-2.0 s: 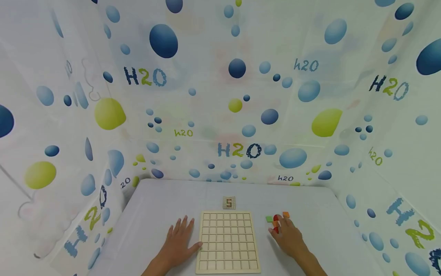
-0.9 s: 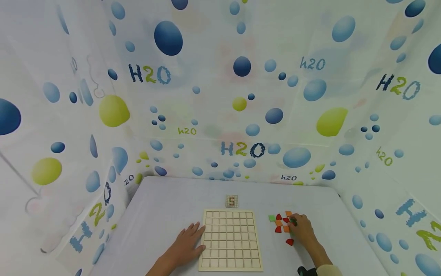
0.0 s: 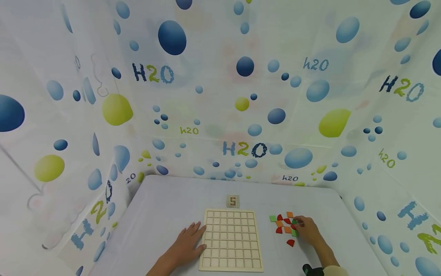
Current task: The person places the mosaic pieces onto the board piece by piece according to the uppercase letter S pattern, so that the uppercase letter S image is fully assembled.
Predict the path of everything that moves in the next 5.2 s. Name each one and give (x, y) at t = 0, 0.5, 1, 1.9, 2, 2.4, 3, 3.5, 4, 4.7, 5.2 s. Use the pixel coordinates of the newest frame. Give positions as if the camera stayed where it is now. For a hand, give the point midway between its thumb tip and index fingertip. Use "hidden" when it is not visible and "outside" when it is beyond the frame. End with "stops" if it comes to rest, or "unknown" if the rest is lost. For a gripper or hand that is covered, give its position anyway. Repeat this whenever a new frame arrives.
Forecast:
dark green quarter-circle piece: (295, 222) (295, 222) (295, 222) (281, 216) (275, 216) (259, 216) (248, 216) (240, 219) stops
right hand: (290, 222) (289, 222) (289, 221) (275, 216) (269, 216) (252, 216) (241, 216) (233, 219) (230, 222) (247, 217) (285, 216)

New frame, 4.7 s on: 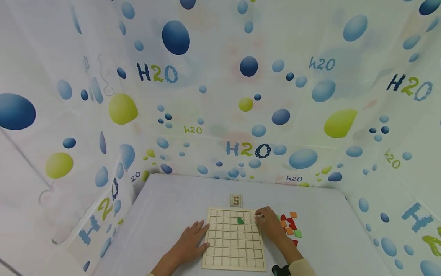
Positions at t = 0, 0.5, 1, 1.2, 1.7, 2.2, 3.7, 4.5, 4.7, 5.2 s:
orange square piece: (294, 215) (294, 215) (294, 215) (294, 216) (294, 216) (279, 209) (233, 220) stops
right hand: (250, 217) (288, 216) (288, 215) (289, 216) (288, 216) (274, 209) (225, 221) stops

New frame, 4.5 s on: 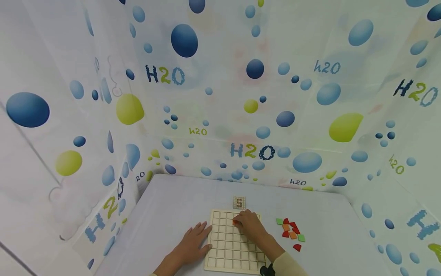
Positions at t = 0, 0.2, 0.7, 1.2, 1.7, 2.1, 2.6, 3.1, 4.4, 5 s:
red quarter-circle piece: (286, 222) (286, 222) (286, 222) (286, 222) (286, 221) (286, 221) (286, 221) (286, 220) (264, 214) (235, 218)
right hand: (229, 223) (228, 223) (229, 223) (249, 215) (281, 218) (281, 219) (282, 219) (281, 221) (259, 214) (230, 218)

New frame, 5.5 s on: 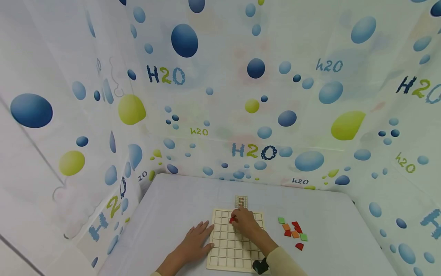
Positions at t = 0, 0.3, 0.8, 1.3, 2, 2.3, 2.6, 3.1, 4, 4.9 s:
right hand: (226, 220) (227, 219) (228, 217) (225, 221) (225, 223) (225, 223) (225, 223) (248, 213) (275, 222) (270, 218)

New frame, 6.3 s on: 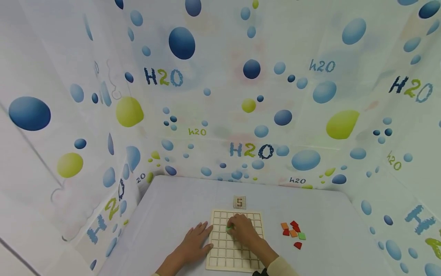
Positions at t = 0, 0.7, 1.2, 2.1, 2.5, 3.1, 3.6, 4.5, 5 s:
right hand: (222, 230) (222, 229) (222, 229) (227, 229) (252, 221) (277, 225) (275, 225) (275, 234) (272, 235)

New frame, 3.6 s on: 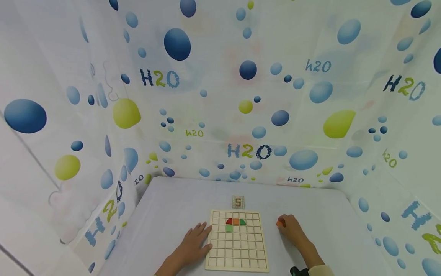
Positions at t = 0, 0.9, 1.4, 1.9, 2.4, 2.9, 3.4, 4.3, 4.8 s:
red quarter-circle piece: hidden (278, 232) (278, 233) (276, 233) (269, 229) (241, 229) (229, 235) stops
right hand: (274, 224) (274, 233) (270, 234) (269, 234) (263, 230) (234, 231) (223, 238) stops

